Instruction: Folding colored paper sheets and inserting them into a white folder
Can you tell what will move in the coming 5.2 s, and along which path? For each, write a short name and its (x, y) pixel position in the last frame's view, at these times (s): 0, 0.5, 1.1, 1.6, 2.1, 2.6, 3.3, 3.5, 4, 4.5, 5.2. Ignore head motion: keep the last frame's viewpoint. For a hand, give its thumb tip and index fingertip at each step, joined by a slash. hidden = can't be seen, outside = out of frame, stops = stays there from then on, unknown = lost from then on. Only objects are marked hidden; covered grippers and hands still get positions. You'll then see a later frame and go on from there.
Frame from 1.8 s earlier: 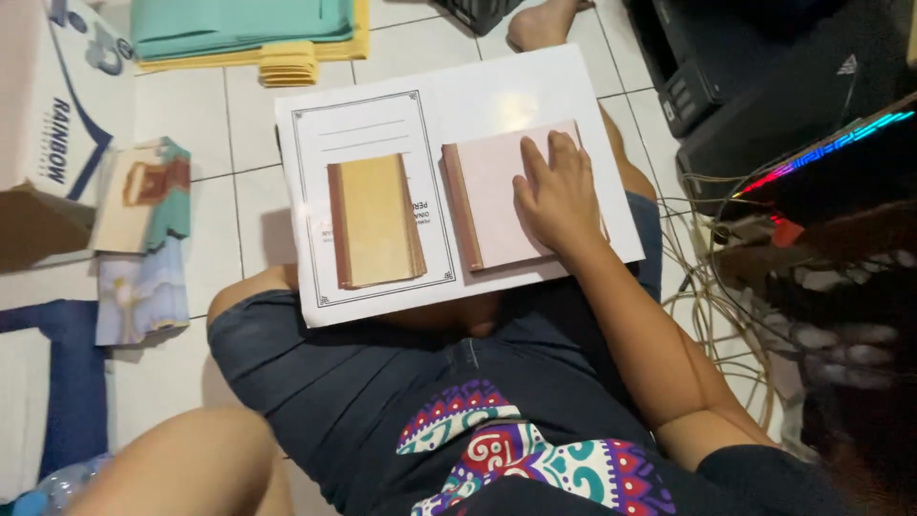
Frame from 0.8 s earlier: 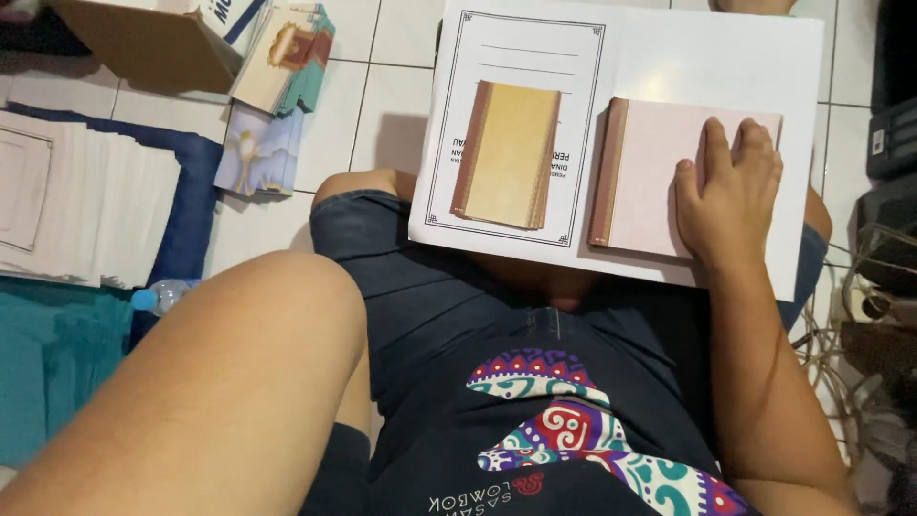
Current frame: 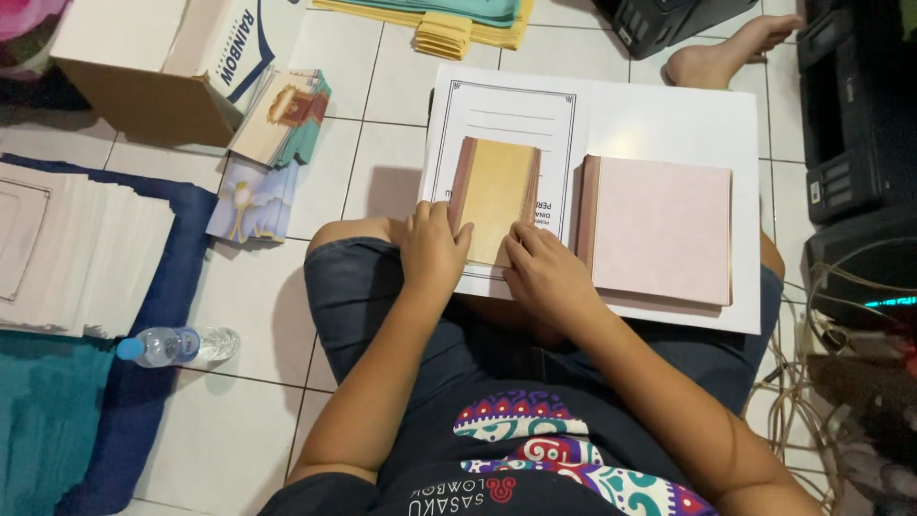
folded yellow and pink paper sheet: (494, 198) (559, 180) (653, 224) (648, 229) stops
left hand: (472, 232)/(449, 216) (525, 221)/(517, 220) (587, 261)/(594, 210) (603, 298)/(600, 235) (602, 297)/(596, 237) (603, 295)/(597, 235) (602, 295)/(597, 237) (603, 296)/(596, 238) (638, 221)/(652, 196) (627, 181)/(638, 159) (621, 182)/(635, 157)
right hand: (508, 272)/(506, 239) (551, 254)/(558, 219) (690, 257)/(726, 226) (694, 262)/(729, 227) (688, 264)/(725, 228) (696, 267)/(732, 233) (638, 228)/(641, 189) (645, 226)/(646, 185) (644, 255)/(652, 208) (639, 212)/(646, 174) (625, 232)/(638, 188)

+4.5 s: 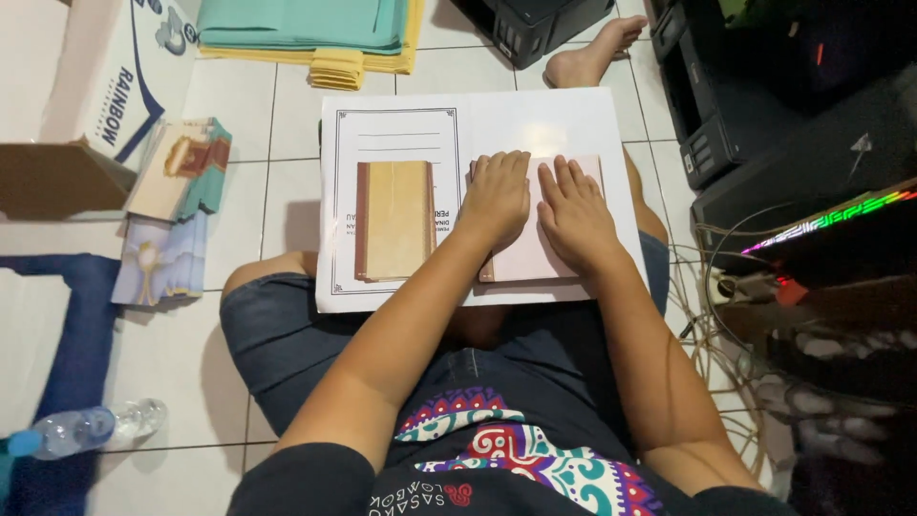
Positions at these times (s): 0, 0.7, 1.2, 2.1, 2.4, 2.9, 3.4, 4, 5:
folded yellow and pink paper sheet: (394, 219) (394, 219) (394, 219) (394, 219) (394, 219) (394, 219) (394, 219) (387, 218) (549, 197)
left hand: (523, 177)/(530, 155) (519, 178)/(528, 154) (550, 182)/(546, 156) (548, 268)/(546, 227) (546, 271)/(547, 235) (546, 235)/(546, 200) (526, 255)/(536, 219) (405, 242)/(363, 234) (513, 249)/(518, 255)
right hand: (543, 204)/(544, 168) (534, 224)/(539, 182) (549, 247)/(550, 205) (561, 217)/(565, 178) (552, 202)/(547, 169) (563, 216)/(560, 184) (551, 224)/(563, 184) (421, 289)/(419, 247) (549, 277)/(540, 233)

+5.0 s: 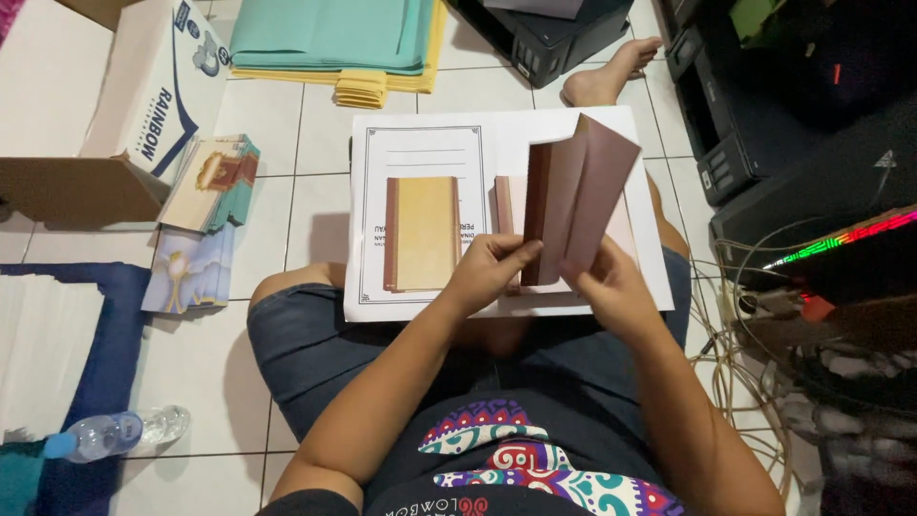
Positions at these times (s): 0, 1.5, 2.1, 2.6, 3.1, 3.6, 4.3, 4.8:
folded yellow and pink paper sheet: (576, 205) (561, 231) stops
left hand: (538, 256)/(543, 263) (544, 300)/(526, 230) (545, 298)/(530, 243) (550, 234)/(556, 205) (547, 204)/(553, 175) (543, 207)/(545, 173) (548, 204)/(562, 175) (570, 231)/(573, 192)
right hand: (573, 285)/(563, 241) (603, 258)/(620, 228) (576, 262)/(564, 227) (579, 254)/(562, 217) (581, 280)/(556, 233) (568, 219)/(550, 182) (568, 264)/(564, 225) (585, 236)/(604, 204)

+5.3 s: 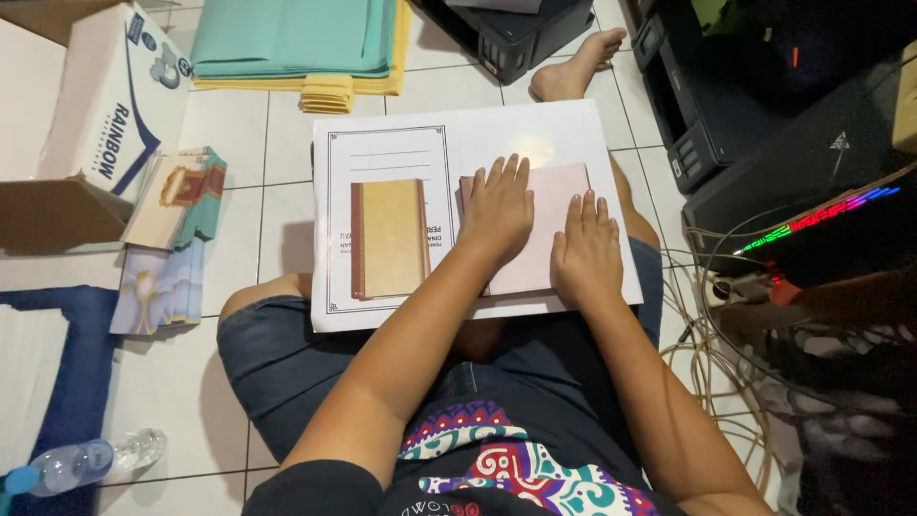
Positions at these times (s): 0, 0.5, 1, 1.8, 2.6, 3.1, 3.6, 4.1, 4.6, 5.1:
folded yellow and pink paper sheet: (390, 238) (390, 238) (390, 238) (390, 238) (398, 223) (537, 198) (536, 225) (534, 229) (529, 229) (523, 233)
left hand: (528, 193)/(524, 164) (525, 195)/(519, 173) (536, 249)/(538, 213) (530, 272)/(526, 231) (386, 245)/(375, 244) (472, 235)/(454, 217) (525, 295)/(498, 233) stops
right hand: (560, 234)/(576, 201) (535, 226)/(533, 190) (545, 239)/(559, 204) (536, 218)/(537, 186) (405, 289)/(411, 255) (587, 223)/(607, 193) (584, 241)/(610, 209) (580, 248)/(607, 216) (580, 251)/(619, 207) (544, 237)/(533, 202)

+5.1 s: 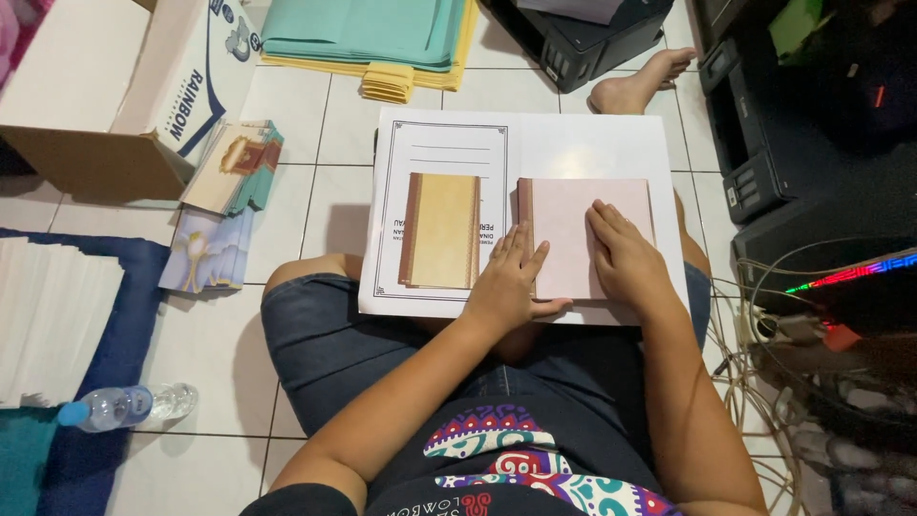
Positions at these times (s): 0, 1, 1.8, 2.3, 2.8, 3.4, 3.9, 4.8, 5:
folded yellow and pink paper sheet: (440, 231) (440, 231) (440, 231) (440, 231) (440, 231) (447, 223) (461, 213) (593, 234) (591, 237)
left hand: (568, 302)/(548, 243) (571, 208)/(588, 176) (591, 268)/(595, 222) (593, 233)/(592, 195) (577, 211)/(588, 182) (437, 232)/(406, 229) (441, 221)/(434, 236) (549, 260)/(538, 226) (547, 266)/(533, 221)
right hand: (599, 247)/(591, 210) (577, 247)/(581, 211) (605, 236)/(622, 203) (603, 239)/(619, 203) (581, 271)/(588, 229) (461, 291)/(461, 253) (460, 294)/(469, 262) (648, 268)/(671, 230) (650, 270)/(668, 233)

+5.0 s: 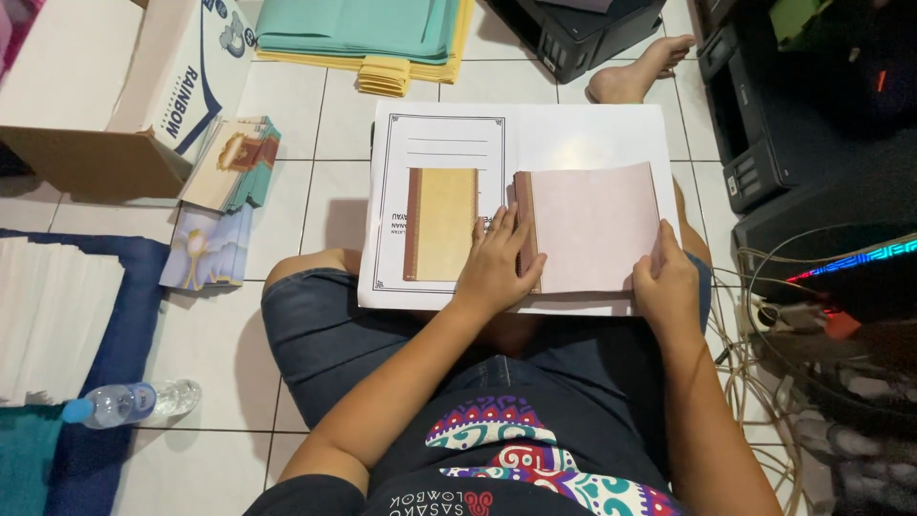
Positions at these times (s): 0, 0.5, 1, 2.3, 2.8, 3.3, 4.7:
left hand: (543, 260)/(529, 215) (546, 260)/(531, 216) (545, 265)/(529, 218) (563, 218)/(564, 184) (568, 223)/(583, 188) (576, 198)/(584, 165) (443, 240)/(395, 229)
right hand: (647, 261)/(665, 224) (643, 262)/(661, 224) (630, 262)/(670, 217) (573, 197)/(583, 168) (597, 240)/(611, 206) (577, 271)/(587, 228) (444, 277)/(461, 259)

